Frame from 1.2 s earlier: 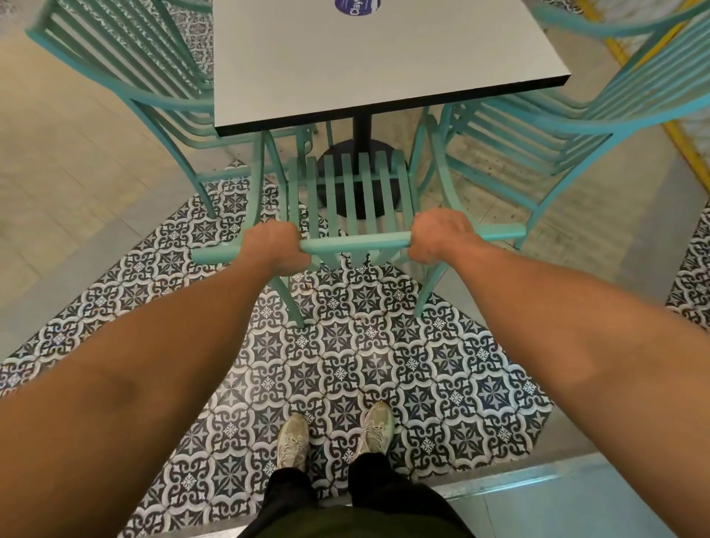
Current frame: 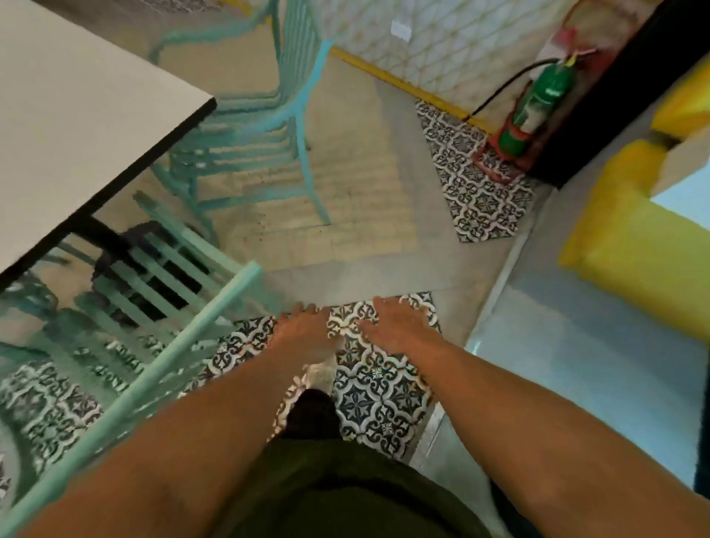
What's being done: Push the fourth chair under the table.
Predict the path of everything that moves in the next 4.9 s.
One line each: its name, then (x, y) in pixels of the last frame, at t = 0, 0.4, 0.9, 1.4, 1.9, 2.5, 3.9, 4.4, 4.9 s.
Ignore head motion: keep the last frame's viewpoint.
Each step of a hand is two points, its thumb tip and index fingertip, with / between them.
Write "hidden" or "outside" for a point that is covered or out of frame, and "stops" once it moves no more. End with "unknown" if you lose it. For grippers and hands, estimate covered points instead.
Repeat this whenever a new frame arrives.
teal slatted armchair: (250, 133) (250, 133) (250, 133) (250, 133) (250, 133) (249, 124) (260, 122) (224, 129) (206, 128)
left hand: (342, 335)/(326, 308) (374, 242)/(356, 237) (405, 137)/(387, 140) (393, 16)/(367, 6) outside (314, 12)/(300, 35) outside/(328, 10) outside/(284, 7) outside/(267, 2)
right hand: (358, 319)/(377, 299) (420, 245)/(434, 244) (451, 146)/(458, 145) (426, 16)/(422, 13) outside outside outside outside outside

